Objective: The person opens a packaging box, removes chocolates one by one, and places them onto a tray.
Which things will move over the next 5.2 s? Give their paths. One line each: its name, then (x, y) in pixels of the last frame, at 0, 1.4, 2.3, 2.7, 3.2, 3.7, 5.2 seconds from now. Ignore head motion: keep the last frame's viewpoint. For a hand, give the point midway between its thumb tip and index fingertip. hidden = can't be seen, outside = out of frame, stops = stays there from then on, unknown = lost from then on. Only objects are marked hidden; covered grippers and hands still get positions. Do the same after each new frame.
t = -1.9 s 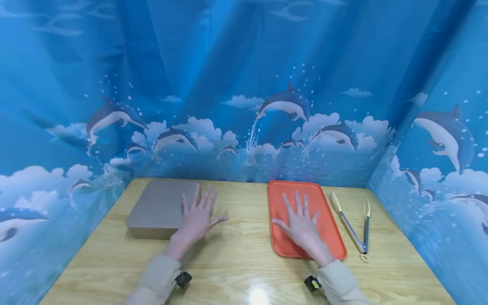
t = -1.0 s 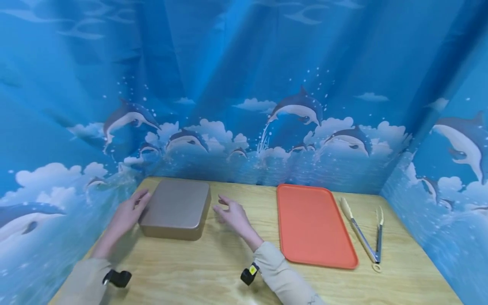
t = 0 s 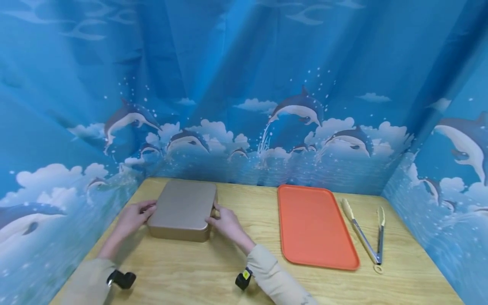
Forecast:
square gold tin box base: (180, 233) (215, 240) (242, 248) (248, 253) (251, 255) (251, 248) (251, 248)
square gold tin lid: (183, 204) (218, 209) (243, 214) (249, 218) (252, 220) stops
left hand: (154, 204) (190, 209) (214, 216) (221, 219) (223, 221) (223, 217) (222, 212)
right hand: (209, 210) (244, 216) (271, 222) (278, 225) (280, 227) (283, 221) (283, 210)

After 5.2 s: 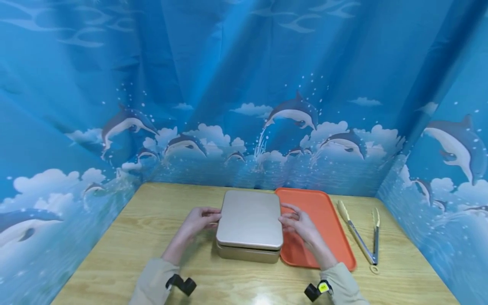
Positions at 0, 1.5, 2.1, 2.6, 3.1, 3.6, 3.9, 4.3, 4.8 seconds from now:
square gold tin lid: (250, 219) (252, 207) (253, 197) (253, 195) (252, 204) (238, 204) (218, 205) (185, 212) (169, 219)
left hand: (219, 215) (220, 200) (219, 200) (221, 197) (221, 200) (206, 203) (187, 205) (154, 213) (137, 220)
right hand: (281, 212) (284, 204) (284, 201) (284, 197) (282, 205) (268, 207) (248, 207) (214, 213) (195, 226)

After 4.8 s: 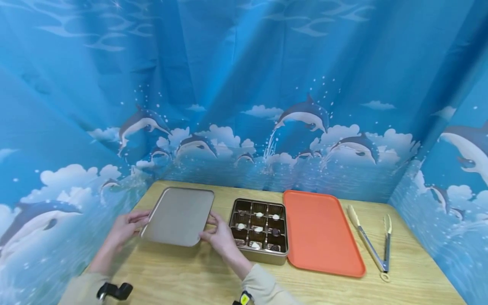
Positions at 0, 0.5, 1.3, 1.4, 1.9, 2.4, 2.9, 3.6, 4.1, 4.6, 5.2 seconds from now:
square gold tin lid: (179, 216) (177, 222) (188, 227) stops
metal tongs with cream tips: (377, 242) (377, 242) (377, 242) (377, 242) (377, 242) (377, 242) (377, 242) (375, 241) (371, 225) (337, 205) (308, 201)
left hand: (149, 216) (148, 222) (160, 225) (160, 225) (179, 200) (219, 202) (231, 212) (233, 215) stops
right hand: (204, 224) (197, 237) (201, 237) (201, 236) (224, 205) (294, 193) (357, 214) (371, 234) (366, 215) (335, 201) (298, 194)

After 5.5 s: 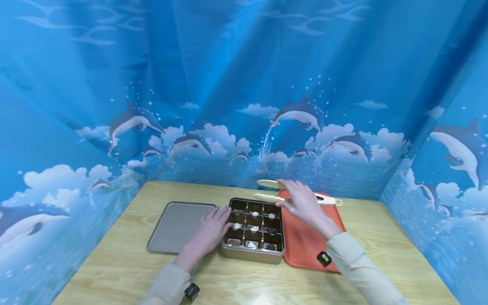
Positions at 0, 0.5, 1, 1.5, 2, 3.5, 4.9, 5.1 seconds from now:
metal tongs with cream tips: (297, 195) (269, 180) (250, 178) (248, 182) (246, 181) (297, 172) (312, 180) (304, 178)
dark heart-shaped chocolate: (238, 213) (238, 213) hidden hidden hidden (265, 184) (290, 202) (290, 202)
right hand: (275, 193) (250, 191) (239, 194) (240, 198) (239, 198) (276, 178) (289, 187) (280, 186)

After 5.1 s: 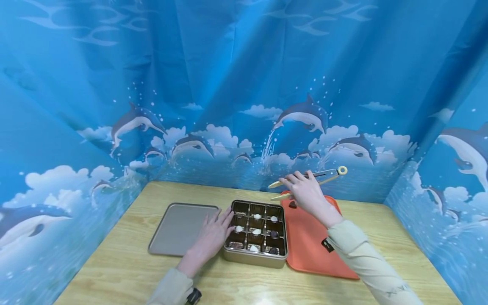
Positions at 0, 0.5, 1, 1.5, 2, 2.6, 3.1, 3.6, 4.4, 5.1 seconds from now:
metal tongs with cream tips: (307, 181) (282, 180) (267, 186) (266, 189) (281, 187) (306, 186) (338, 186) (339, 192) (333, 187) (303, 187)
white chocolate piece: (257, 217) (257, 217) (257, 217) (257, 216) (258, 210) (271, 200) (305, 197) (310, 206) stops
right hand: (283, 189) (264, 193) (260, 201) (258, 206) (263, 199) (283, 192) (315, 192) (319, 196) (310, 191) (285, 198)

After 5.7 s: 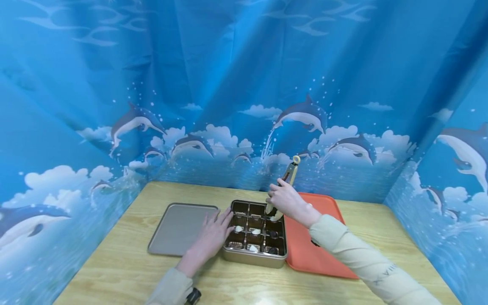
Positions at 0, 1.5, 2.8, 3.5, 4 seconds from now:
metal tongs with cream tips: (284, 188) (320, 199) (363, 204) (356, 196) (331, 192)
round white chocolate piece: (273, 219) (278, 200) (326, 208) (326, 209) hidden
right hand: (274, 202) (297, 197) (340, 205) (329, 194) (302, 192)

